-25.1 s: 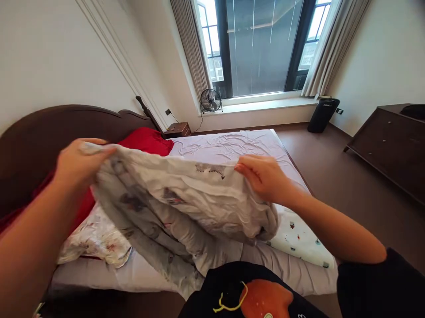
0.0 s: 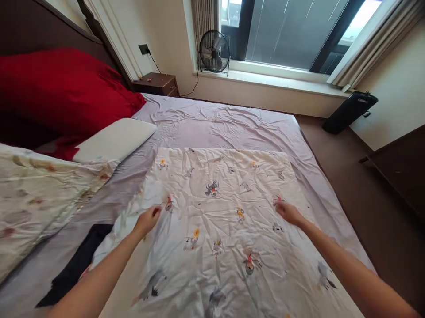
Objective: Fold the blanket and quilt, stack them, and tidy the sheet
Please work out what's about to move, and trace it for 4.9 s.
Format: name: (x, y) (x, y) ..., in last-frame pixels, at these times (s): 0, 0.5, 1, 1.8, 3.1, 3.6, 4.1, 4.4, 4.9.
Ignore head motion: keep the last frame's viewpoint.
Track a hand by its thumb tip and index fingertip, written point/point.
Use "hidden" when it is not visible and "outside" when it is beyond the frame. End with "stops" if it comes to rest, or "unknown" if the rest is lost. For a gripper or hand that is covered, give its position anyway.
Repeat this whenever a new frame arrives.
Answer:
white cartoon-print quilt: (216, 238) (216, 238) (217, 200) (227, 303) outside (225, 307) outside outside (207, 316)
left hand: (166, 207)/(166, 204) (191, 158)/(186, 153) (191, 150)/(186, 151) (151, 267)/(149, 268) outside outside outside outside outside
right hand: (276, 207)/(272, 206) (259, 161)/(262, 156) (259, 155)/(262, 153) (300, 260)/(300, 262) outside unknown

